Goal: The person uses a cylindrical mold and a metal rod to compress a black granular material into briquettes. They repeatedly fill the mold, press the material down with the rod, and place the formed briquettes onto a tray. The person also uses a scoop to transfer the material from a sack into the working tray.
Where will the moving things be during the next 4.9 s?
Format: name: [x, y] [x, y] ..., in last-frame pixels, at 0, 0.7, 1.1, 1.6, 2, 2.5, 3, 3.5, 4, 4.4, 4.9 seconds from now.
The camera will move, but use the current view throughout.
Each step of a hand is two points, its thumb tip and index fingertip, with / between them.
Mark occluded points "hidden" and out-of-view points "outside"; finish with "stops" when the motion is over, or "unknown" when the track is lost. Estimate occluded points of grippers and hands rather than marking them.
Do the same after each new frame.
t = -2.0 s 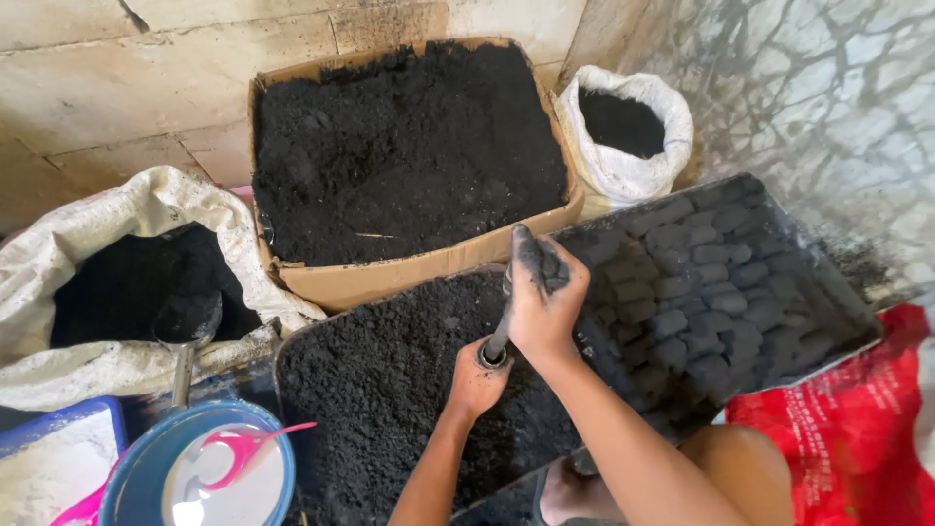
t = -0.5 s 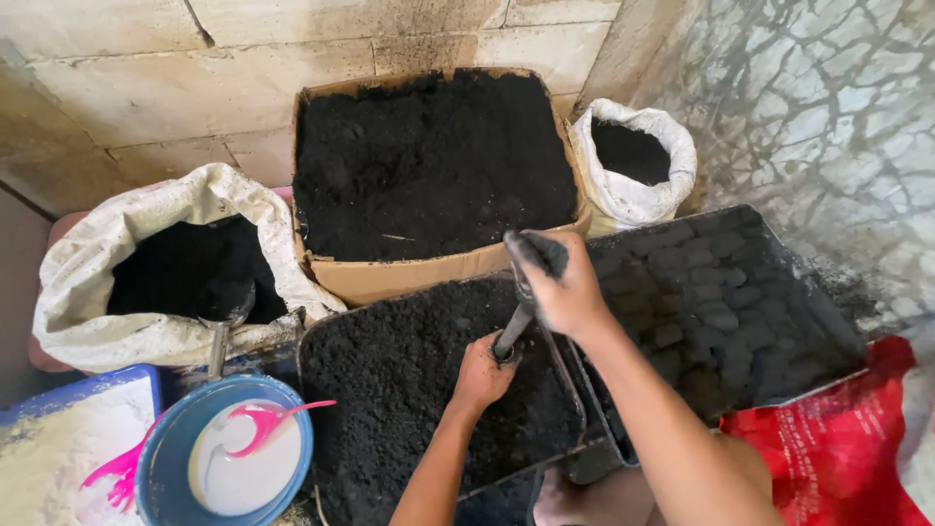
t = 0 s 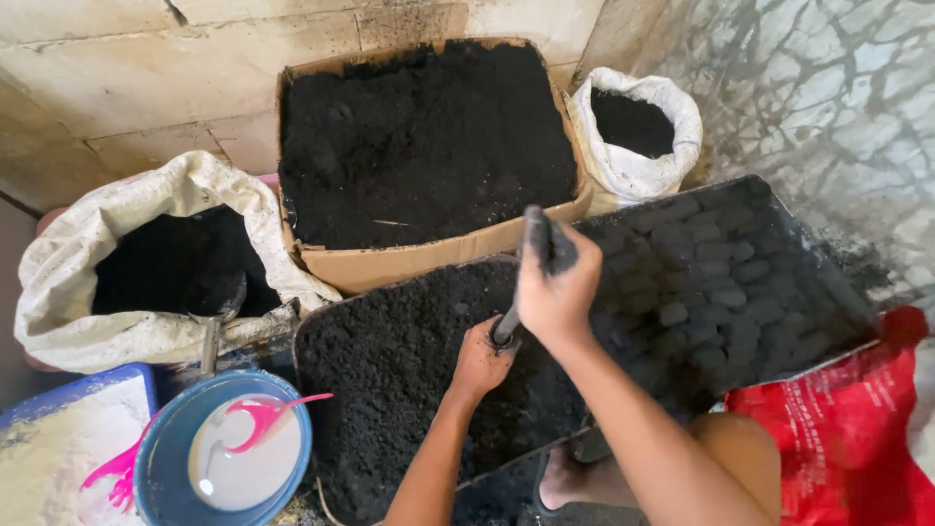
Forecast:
silver cylindrical metal mold: [500, 339] [497, 340] [494, 345] [487, 348] [476, 399] [451, 396] [454, 388] [461, 391] [469, 395] [484, 403] [487, 360]
dark metal rod: [513, 316] [522, 307] [528, 321] [618, 337] [584, 402] [573, 384] [564, 379] [569, 383] [573, 385] [567, 395] [539, 364]
left hand: [514, 342]/[514, 342] [508, 341]/[513, 346] [508, 343]/[512, 344] [528, 355]/[523, 342] [525, 395]/[526, 380] [481, 387]/[484, 372] [486, 378]/[489, 371] [495, 378]/[498, 371] [502, 381]/[506, 377] [529, 394]/[529, 387] [512, 352]/[515, 335]
right hand: [532, 221]/[517, 258] [486, 265]/[501, 279] [538, 218]/[522, 265] [714, 290]/[712, 280] [600, 421]/[576, 387] [581, 399]/[554, 365] [588, 385]/[547, 354] [592, 391]/[554, 357] [604, 387]/[556, 359] [591, 411]/[552, 365] [548, 388]/[528, 346]

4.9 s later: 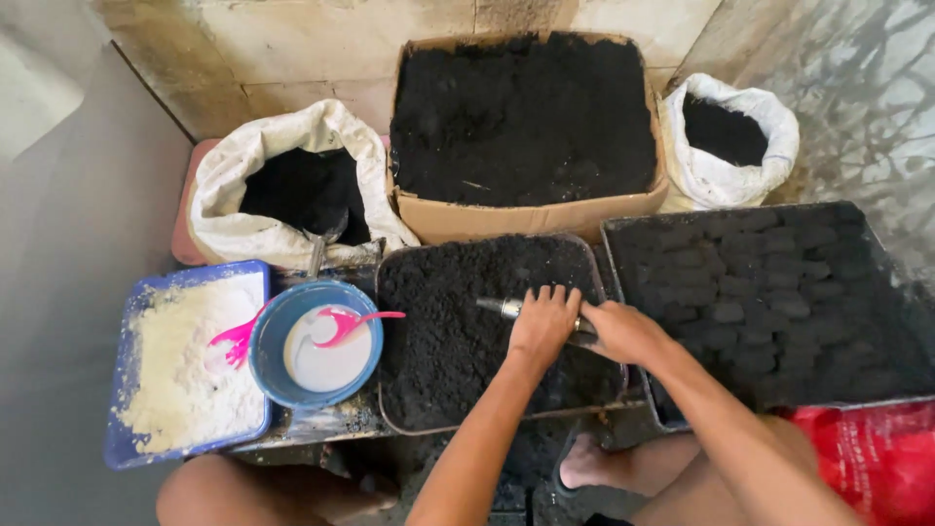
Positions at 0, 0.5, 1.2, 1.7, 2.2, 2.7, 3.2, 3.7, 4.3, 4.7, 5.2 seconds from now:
silver cylindrical metal mold: [541, 314] [533, 311] [531, 309] [525, 282] [520, 281] [520, 281] [520, 281] [520, 281] [520, 281] [522, 285] [576, 259]
dark metal rod: [587, 326] [569, 331] [571, 328] [560, 299] [562, 303] [562, 303] [562, 303] [562, 303] [562, 303] [565, 306] [595, 292]
left hand: [565, 311]/[571, 297] [443, 393]/[451, 359] [486, 348]/[469, 295] [467, 335]/[455, 305] [461, 337]/[451, 311] [460, 335]/[453, 311] [464, 329]/[453, 309] [468, 354]/[465, 306] [463, 339]/[452, 309] stops
right hand: [592, 349]/[580, 310] [566, 345]/[566, 311] [561, 348]/[560, 307] [552, 317]/[551, 280] [474, 364]/[487, 304] [477, 373]/[482, 318] [477, 362]/[484, 305] [493, 354]/[496, 313] [485, 359]/[496, 306] [536, 309]/[537, 286] [580, 293]/[593, 271]

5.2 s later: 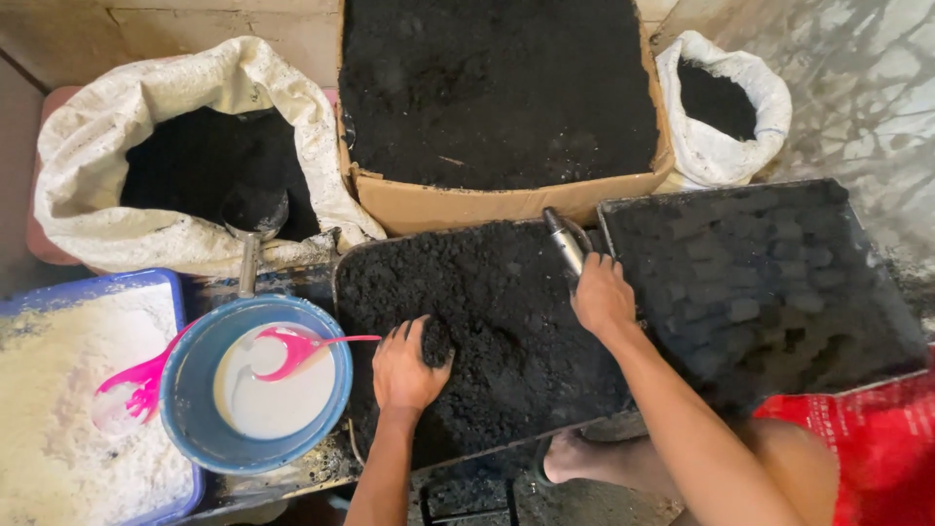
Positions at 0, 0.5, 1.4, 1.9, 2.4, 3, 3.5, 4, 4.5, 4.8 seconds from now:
silver cylindrical metal mold: [573, 254] [567, 275] stops
dark metal rod: [595, 292] [588, 320] stops
left hand: [449, 352]/[430, 319] [451, 342]/[429, 305] [467, 369]/[433, 311] [430, 391]/[420, 327] [454, 354]/[439, 319] [465, 321]/[460, 280] [452, 326]/[443, 271] [455, 312]/[437, 288] [442, 299]/[434, 291] [439, 296]/[427, 276]
right hand: [578, 293]/[591, 267] [496, 306]/[527, 265] [464, 383]/[473, 306] [470, 368]/[473, 320] [482, 349]/[491, 316] [489, 337]/[498, 327] [489, 329]/[496, 307] [491, 326]/[497, 316] [485, 325]/[497, 320] [458, 330]/[484, 256]

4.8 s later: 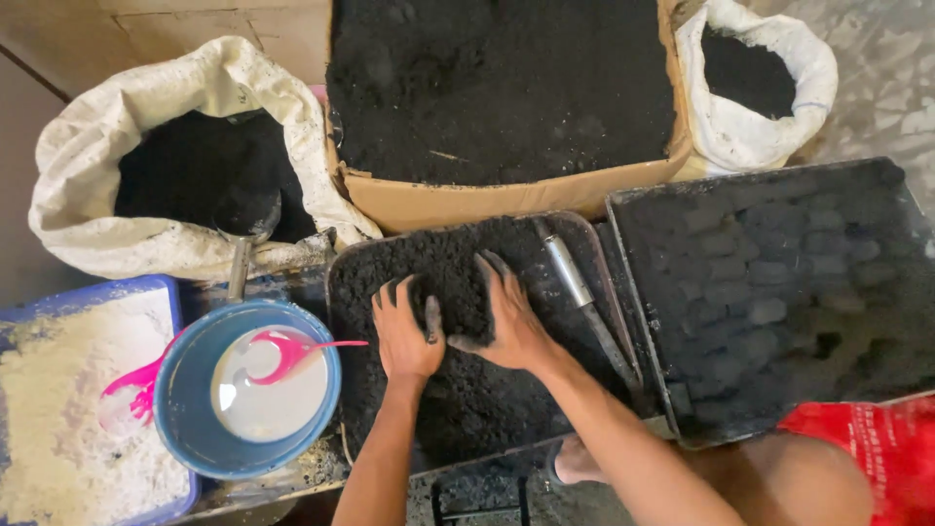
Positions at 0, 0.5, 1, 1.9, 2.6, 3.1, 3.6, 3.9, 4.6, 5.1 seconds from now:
left hand: [429, 300]/[417, 279] [447, 299]/[434, 276] [444, 349]/[424, 313] [477, 419]/[419, 329] [431, 390]/[389, 319] [428, 379]/[390, 320] [431, 378]/[375, 325] [414, 382]/[376, 320] [411, 392]/[387, 341] [447, 340]/[413, 311]
right hand: [447, 336]/[474, 257] [448, 374]/[447, 293] [467, 345]/[450, 308] [482, 418]/[509, 314] [484, 415]/[509, 313] [491, 383]/[511, 317] [475, 376]/[501, 294] [488, 360]/[493, 300] [505, 335]/[517, 293] [514, 293]/[533, 274]

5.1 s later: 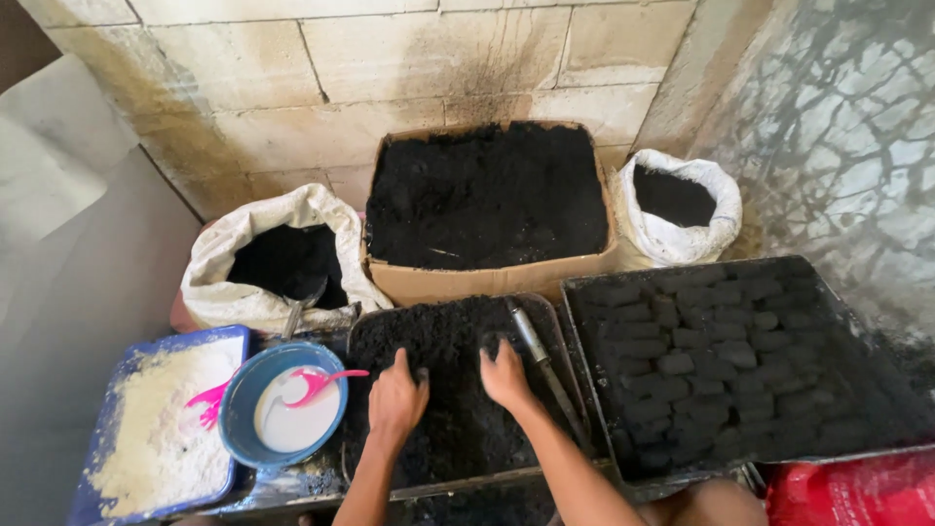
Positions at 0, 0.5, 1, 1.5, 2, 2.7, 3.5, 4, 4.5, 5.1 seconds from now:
left hand: [423, 373]/[402, 352] [422, 379]/[415, 360] [406, 397]/[411, 360] [411, 376]/[400, 354] [391, 399]/[399, 353] [421, 436]/[398, 385] [421, 437]/[392, 389] [387, 427]/[381, 385] [426, 398]/[412, 392] [432, 383]/[424, 361]
right hand: [482, 349]/[503, 339] [487, 356]/[495, 352] [497, 359]/[498, 346] [483, 367]/[487, 362] [471, 427]/[503, 373] [460, 420]/[480, 371] [466, 406]/[484, 370] [446, 423]/[481, 368] [453, 418]/[479, 375] [453, 415]/[484, 376]

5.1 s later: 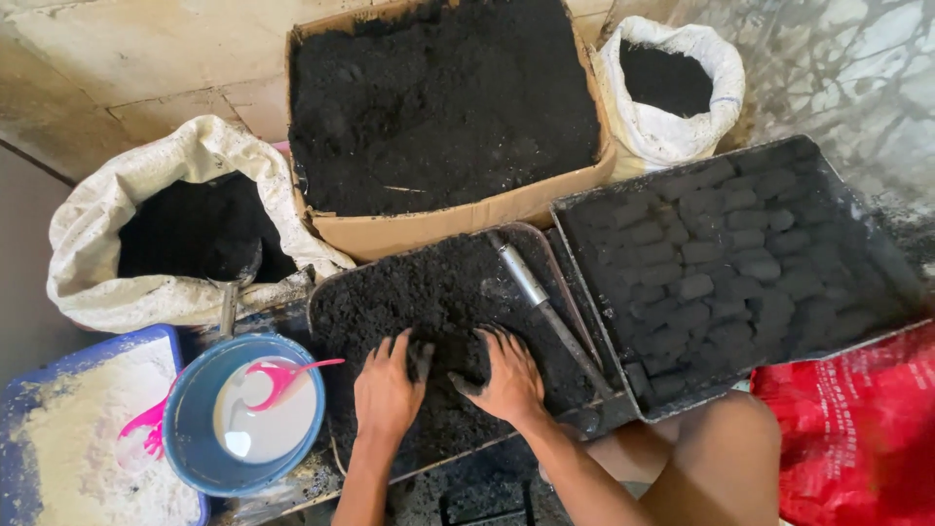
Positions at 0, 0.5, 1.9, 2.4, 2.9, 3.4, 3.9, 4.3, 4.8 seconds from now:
metal scoop: [235, 273] [235, 273] [232, 269] [298, 261] [290, 272] [273, 262] [277, 247] [276, 267] [266, 266]
left hand: [424, 356]/[409, 330] [436, 365]/[405, 329] [428, 392]/[402, 350] [435, 405]/[412, 353] [428, 397]/[405, 346] stops
right hand: [454, 382]/[480, 330] [452, 378]/[476, 324] [210, 317]/[248, 313] [310, 288]/[311, 267] [302, 300]/[302, 265] [294, 285]/[286, 254] [295, 264]/[294, 241] [297, 288]/[290, 263] [293, 280]/[278, 255]

